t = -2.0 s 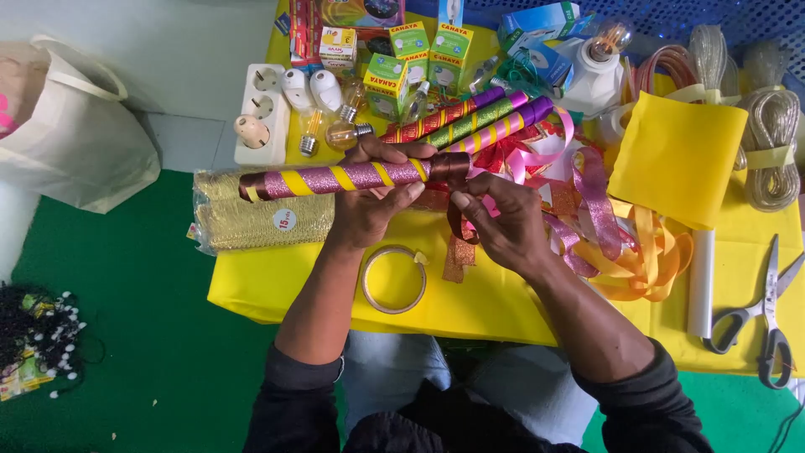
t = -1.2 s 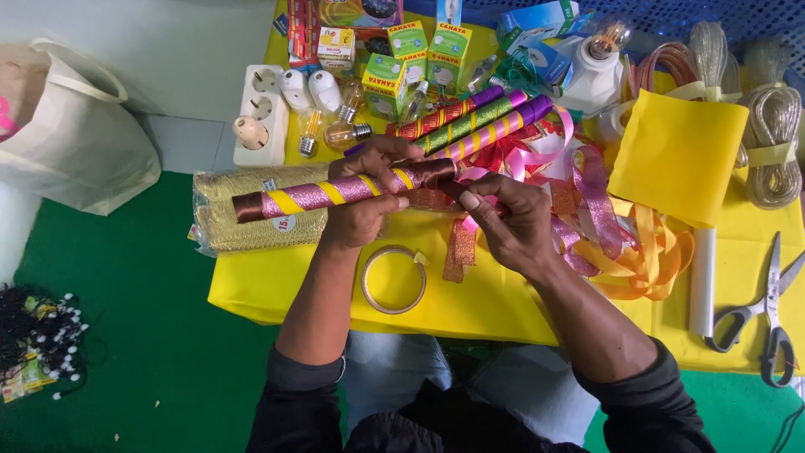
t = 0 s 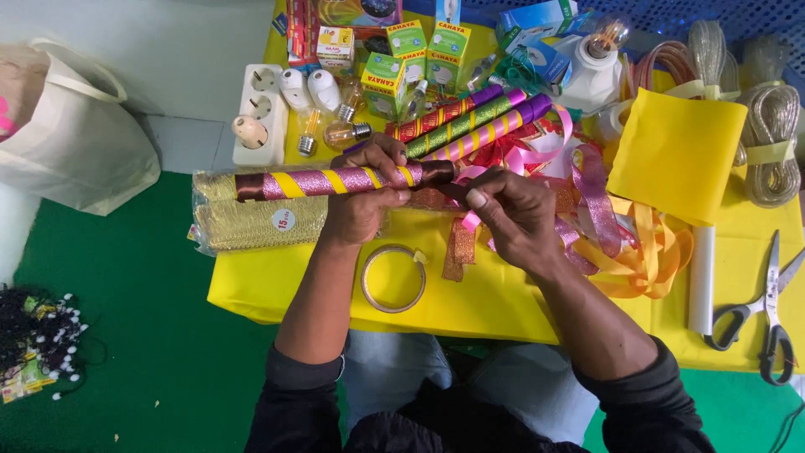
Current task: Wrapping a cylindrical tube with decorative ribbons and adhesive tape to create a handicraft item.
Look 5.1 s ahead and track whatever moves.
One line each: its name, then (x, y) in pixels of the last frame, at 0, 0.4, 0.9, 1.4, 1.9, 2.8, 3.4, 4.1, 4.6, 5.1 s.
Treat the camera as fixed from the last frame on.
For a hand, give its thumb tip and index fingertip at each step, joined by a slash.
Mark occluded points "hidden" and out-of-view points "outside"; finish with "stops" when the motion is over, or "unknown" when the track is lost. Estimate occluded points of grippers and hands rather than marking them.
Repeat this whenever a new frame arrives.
pink glitter tube with yellow spiral and brown end: (346, 180) (345, 182) (349, 183) (366, 185) (385, 151) (376, 158) (381, 167) (373, 154) (363, 155) (343, 151)
brown satin ribbon: (453, 191) (451, 192) (434, 183) (447, 196) (469, 181) (459, 184) (467, 190) (447, 187) (442, 176) (432, 171)
left hand: (411, 196)/(394, 183) (410, 195)/(391, 182) (414, 203)/(393, 190) (435, 206)/(420, 163) (436, 195)/(438, 170) (445, 192)/(427, 158) (448, 206)/(428, 172) (444, 182)/(423, 159) (445, 184)/(413, 158) (417, 170)/(380, 142)
right hand: (472, 194)/(466, 204) (468, 207)/(465, 210) (484, 180)/(482, 167) (450, 199)/(455, 175) (466, 191)/(476, 173) (454, 196)/(461, 178) (452, 205)/(470, 168) (457, 185)/(451, 182) (451, 189)/(442, 186) (455, 190)/(459, 156)

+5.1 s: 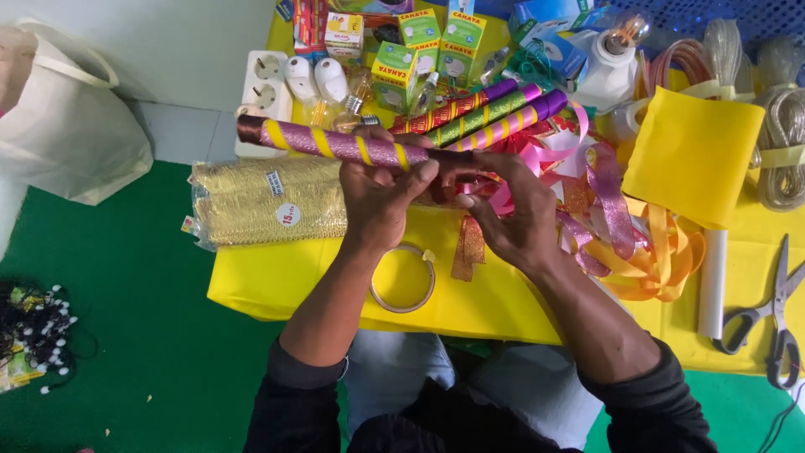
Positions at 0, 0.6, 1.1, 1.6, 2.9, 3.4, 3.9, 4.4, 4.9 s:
pink glitter tube with yellow spiral and brown end: (357, 147) (389, 156) (349, 145) (377, 155) (344, 149) (349, 160) (360, 161) (360, 168) (372, 154)
brown satin ribbon: (449, 170) (481, 200) (448, 188) (483, 190) (449, 193) (463, 198) (454, 178) (456, 172) (467, 190)
left hand: (435, 169)/(396, 139) (466, 201)/(433, 157) (424, 157)/(395, 144) (467, 183)/(435, 157) (429, 162)/(391, 138) (440, 176)/(396, 147) (448, 185)/(409, 154) (450, 185)/(410, 157) (456, 197)/(422, 154)
right hand: (471, 190)/(477, 155) (495, 174)/(479, 173) (463, 203)/(463, 219) (503, 181)/(501, 185) (472, 209)/(476, 223) (467, 223)/(471, 198) (454, 192)/(460, 179) (467, 184)/(463, 186) (482, 167)/(477, 167)

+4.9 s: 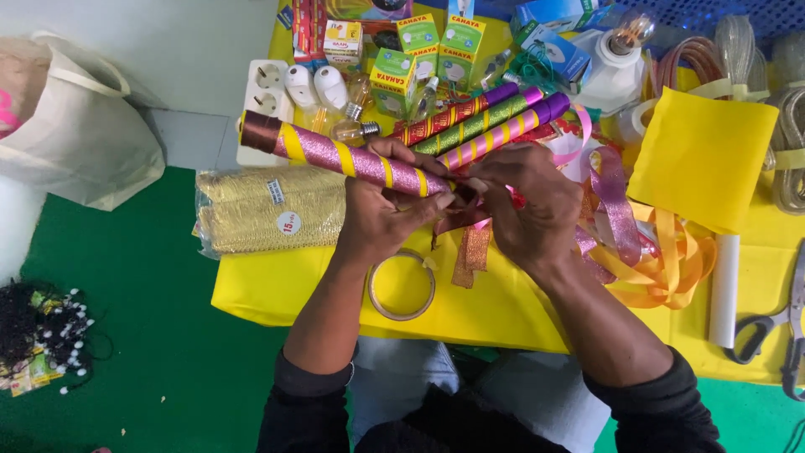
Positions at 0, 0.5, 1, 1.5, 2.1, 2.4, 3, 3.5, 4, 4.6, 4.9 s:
pink glitter tube with yellow spiral and brown end: (365, 164) (359, 159) (346, 152) (362, 154) (353, 159) (359, 162) (356, 158) (323, 154) (323, 168) (354, 152) (352, 156)
brown satin ribbon: (462, 199) (448, 176) (455, 203) (454, 177) (446, 176) (462, 175) (448, 172) (426, 179) (428, 187) (417, 183) (422, 183)
left hand: (451, 206)/(416, 163) (438, 182)/(402, 153) (420, 173)/(383, 145) (432, 186)/(397, 151) (431, 188)/(393, 151) (445, 204)/(402, 151) (437, 203)/(391, 141) (408, 163)/(356, 125) (421, 165)/(362, 138) (402, 158)/(385, 130) (411, 166)/(386, 136)
right hand: (477, 174)/(472, 175) (448, 192)/(441, 195) (475, 181)/(483, 156) (475, 162)/(465, 156) (468, 160)/(455, 158) (497, 146)/(482, 142) (478, 157)/(460, 148) (435, 200)/(436, 203) (437, 215)/(431, 217) (438, 202)/(429, 203) (431, 211)/(424, 211)

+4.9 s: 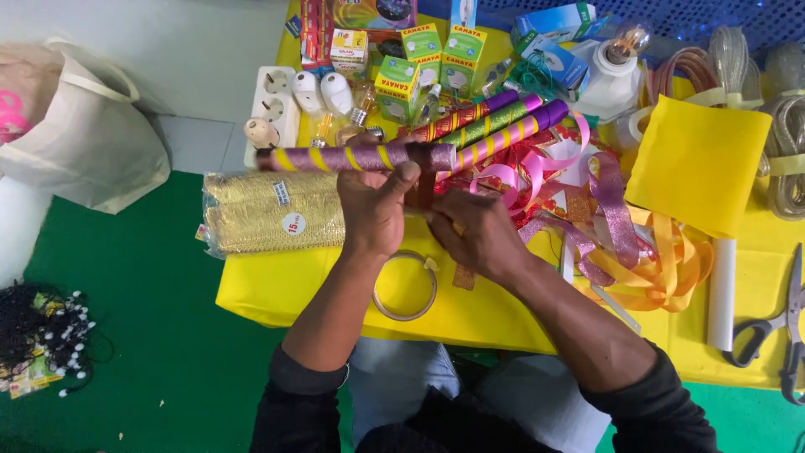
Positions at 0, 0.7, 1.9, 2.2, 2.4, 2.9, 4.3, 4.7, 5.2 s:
pink glitter tube with yellow spiral and brown end: (356, 157) (350, 182) (356, 181) (346, 181) (326, 175) (329, 147) (314, 167) (312, 163) (316, 173)
brown satin ribbon: (424, 185) (457, 200) (488, 185) (488, 194) (486, 189) (417, 201) (407, 172) (427, 198) (428, 191)
left hand: (414, 167)/(390, 139) (441, 184)/(396, 162) (453, 199)/(417, 169) (443, 189)/(403, 166) (428, 173)/(384, 152) (369, 157)/(361, 137) (397, 170)/(362, 145) (396, 164)/(365, 148) (400, 167)/(369, 148)
right hand: (432, 212)/(425, 212) (459, 220)/(451, 229) (505, 198)/(490, 190) (505, 213)/(489, 207) (511, 215)/(496, 202) (455, 214)/(441, 200) (416, 190)/(412, 156) (408, 166)/(403, 164) (428, 145)/(420, 156)

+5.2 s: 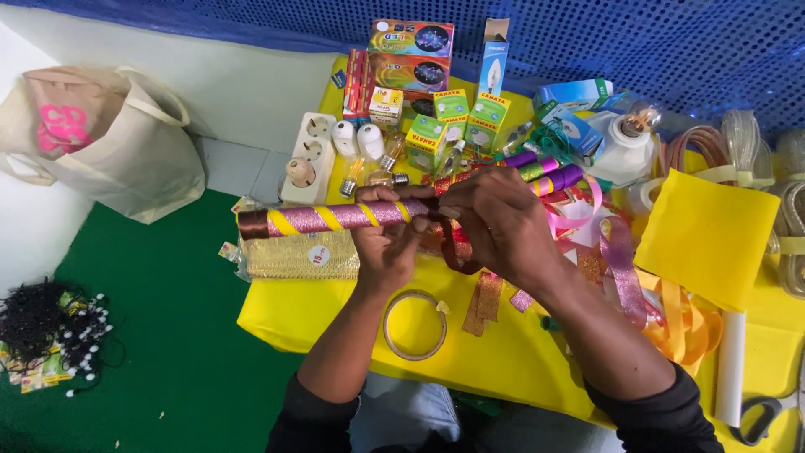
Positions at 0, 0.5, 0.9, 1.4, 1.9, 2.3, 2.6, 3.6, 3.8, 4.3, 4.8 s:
pink glitter tube with yellow spiral and brown end: (351, 216) (344, 207) (351, 200) (357, 197) (362, 200) (366, 201) (364, 201) (363, 197) (355, 196) (371, 196) (380, 201)
brown satin ribbon: (449, 242) (424, 207) (423, 202) (429, 202) (459, 257) (461, 259) (460, 260) (456, 256) (452, 243) (446, 204) (456, 208)
left hand: (425, 218)/(399, 198) (428, 219)/(395, 199) (418, 209)/(394, 191) (416, 206)/(388, 179) (427, 218)/(395, 175) (434, 223)/(396, 171) (431, 224)/(392, 170) (428, 211)/(402, 173) (418, 208)/(391, 176) (423, 218)/(403, 185) (434, 240)/(413, 196)
right hand: (453, 201)/(444, 210) (438, 211)/(426, 217) (437, 211)/(424, 212) (440, 211)/(440, 211) (440, 223)/(436, 213) (444, 224)/(440, 214) (439, 224)/(441, 217) (439, 223)/(431, 216) (442, 213)/(446, 168) (466, 193)/(449, 184) (474, 188)/(464, 185)

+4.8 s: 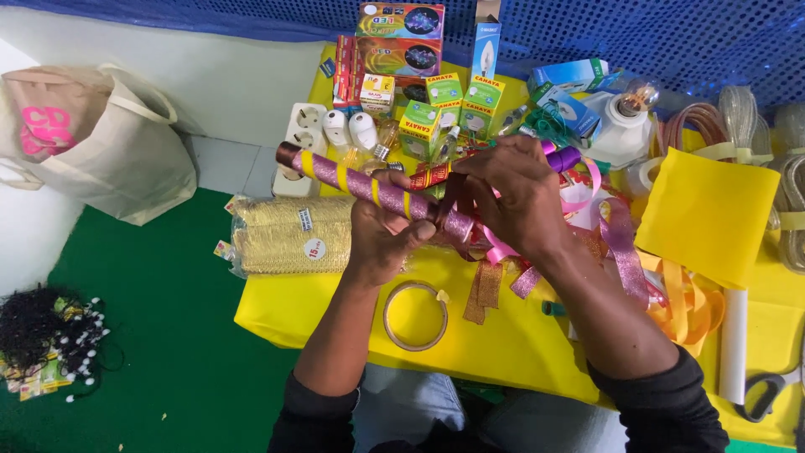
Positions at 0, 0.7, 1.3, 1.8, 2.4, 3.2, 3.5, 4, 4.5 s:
pink glitter tube with yellow spiral and brown end: (374, 190) (367, 196) (336, 204) (335, 210) (331, 207) (339, 217) (345, 220) (352, 227) (354, 224)
brown satin ribbon: (452, 195) (446, 192) (419, 231) (417, 206) (411, 210) (418, 207) (423, 206) (435, 210) (450, 226)
left hand: (430, 228)/(407, 184) (426, 225)/(400, 186) (404, 204)/(376, 186) (414, 197)/(373, 180) (405, 192)/(367, 178) (408, 198)/(369, 188) (413, 202)/(375, 193) (422, 210)/(389, 198) (427, 209)/(398, 195)
right hand: (470, 173)/(459, 171) (463, 168)/(457, 175) (423, 215)/(421, 213) (419, 227)/(417, 230) (417, 232)/(409, 231) (431, 229)/(420, 235) (431, 227)/(425, 243) (444, 214)/(433, 228) (453, 205)/(442, 213)

